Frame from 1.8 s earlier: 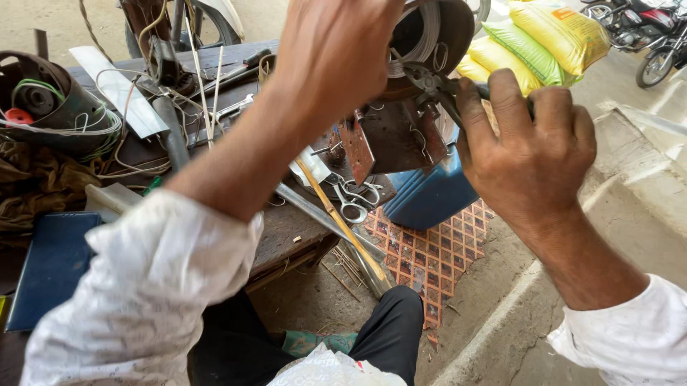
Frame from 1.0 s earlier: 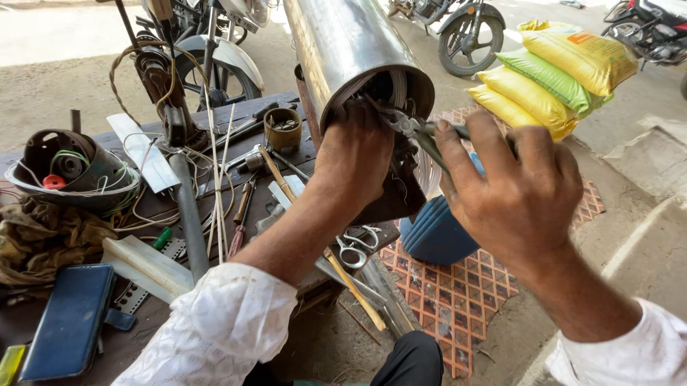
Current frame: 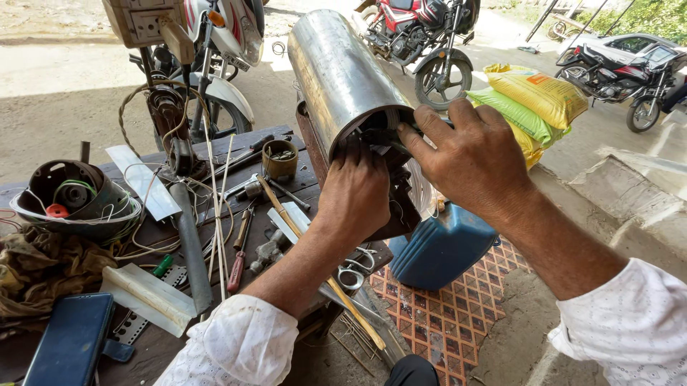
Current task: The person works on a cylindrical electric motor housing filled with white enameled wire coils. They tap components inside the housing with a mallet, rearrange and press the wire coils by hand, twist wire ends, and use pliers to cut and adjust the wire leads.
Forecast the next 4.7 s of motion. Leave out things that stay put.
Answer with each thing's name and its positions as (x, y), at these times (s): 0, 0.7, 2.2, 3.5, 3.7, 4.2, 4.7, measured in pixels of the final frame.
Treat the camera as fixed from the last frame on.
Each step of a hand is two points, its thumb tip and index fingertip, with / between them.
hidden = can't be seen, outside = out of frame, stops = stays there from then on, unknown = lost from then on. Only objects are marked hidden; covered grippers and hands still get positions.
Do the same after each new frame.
green-handled pliers: (395, 137) (407, 148) (311, 272) hidden hidden (479, 262) (429, 218)
short brown wooden punch: (244, 228) (244, 228) (244, 228) (301, 226) (378, 193) (373, 172) (374, 174)
thin pale wooden strip: (220, 209) (220, 209) (218, 241) (218, 208) stops
left hand: (379, 187)/(371, 162) (371, 169)/(367, 142) (201, 299)/(197, 286) (302, 223)/(299, 206) (369, 204)/(384, 185) (356, 176)/(365, 161) (353, 178)/(362, 161)
right hand: (428, 140)/(408, 127) (423, 158)/(405, 144) (322, 291)/(332, 262) (266, 313)/(277, 295) (267, 326)/(283, 313) (445, 241)/(486, 225) (417, 209)/(449, 181)

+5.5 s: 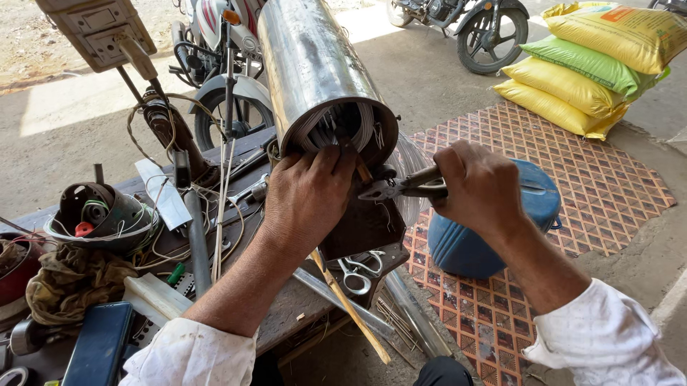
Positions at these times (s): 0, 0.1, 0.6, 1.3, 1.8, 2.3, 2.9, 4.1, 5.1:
green-handled pliers: (399, 188) (406, 198) (398, 196) (281, 324) (271, 315) (250, 319) stops
long yellow bamboo stick: (331, 281) (331, 281) (331, 281) (331, 281) (331, 281) (331, 281) (331, 281) (313, 235) (348, 310)
short brown wooden punch: (360, 166) (361, 164) (361, 161) (269, 180) (331, 96) (298, 116) (289, 147) (234, 250) (243, 279)
steel motor housing with white coils: (325, 88) (325, 88) (325, 88) (325, 88) (346, 101) (337, 97) (333, 105) (339, 128) (339, 128)
left hand: (344, 175)/(348, 148) (344, 176)/(347, 148) (346, 173)/(348, 146) (275, 190)/(272, 184) (337, 102)/(323, 46) (314, 131)/(298, 99) (308, 149)/(283, 123) (241, 260)/(234, 244) (329, 297)/(323, 284)
right hand: (430, 178)/(446, 167) (428, 180)/(446, 168) (426, 181)/(447, 171) (294, 345)/(303, 301) (285, 324)/(291, 303) (385, 114)/(395, 79) (351, 215)/(356, 198) (333, 334)/(339, 304) outside/(461, 382)

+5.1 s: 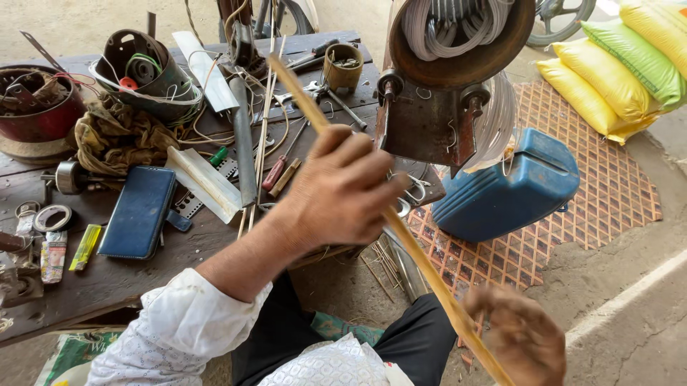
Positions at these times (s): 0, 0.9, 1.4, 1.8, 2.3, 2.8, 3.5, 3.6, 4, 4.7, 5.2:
long yellow bamboo stick: (395, 223) (509, 178) (520, 174) (528, 184) (522, 191) (517, 175) (508, 217) (509, 212) (514, 193) (528, 307) (387, 143)
left hand: (392, 202)/(394, 187) (541, 152)/(498, 145) (557, 145)/(507, 155) (563, 128)/(515, 137) (546, 124)/(500, 134) (528, 135)/(523, 126) (520, 125)/(489, 125) (516, 122)/(487, 123) (521, 119)/(497, 123) (510, 305)/(502, 277) (349, 247)/(333, 226)
right hand: (504, 341)/(501, 297) (578, 286)/(546, 249) (574, 253)/(549, 241) (618, 275)/(576, 248) (567, 256)/(540, 234) (558, 240)/(545, 236) (518, 246)/(498, 222) (517, 243)/(494, 220) (518, 249)/(498, 230) (508, 301)/(534, 263) (408, 270)/(412, 249)

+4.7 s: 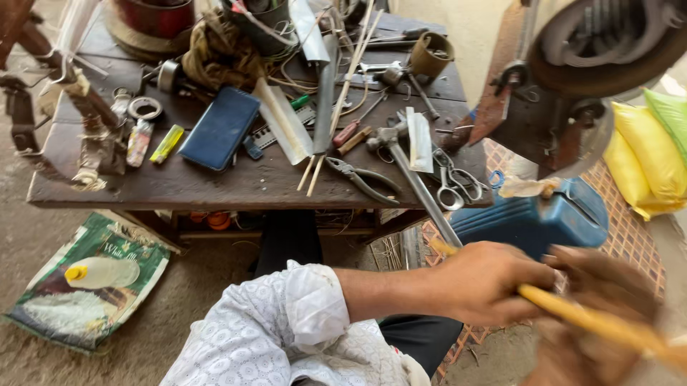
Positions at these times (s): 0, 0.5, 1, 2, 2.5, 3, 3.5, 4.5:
long yellow bamboo stick: (569, 311) (452, 138) (421, 132) (425, 165) stops
thin pale wooden strip: (339, 102) (339, 102) (340, 104) (349, 104) (323, 132) (302, 136) (319, 157) (359, 158)
thin pale wooden strip: (340, 101) (340, 101) (340, 101) (340, 101) (340, 101) (340, 101) (340, 101) (361, 164)
left hand: (553, 304)/(547, 281) (390, 221)/(379, 199) (327, 151)/(329, 133) (317, 179)/(313, 162) (296, 170)/(296, 143) (280, 163)/(284, 144) (310, 178)/(304, 152) (357, 223)/(358, 197)
right hand: (548, 303)/(580, 278) (435, 261)/(441, 244) (445, 210)/(439, 183) (421, 229)/(436, 208) outside (482, 281)/(495, 260) (456, 257)/(460, 243) (423, 264)/(422, 247)

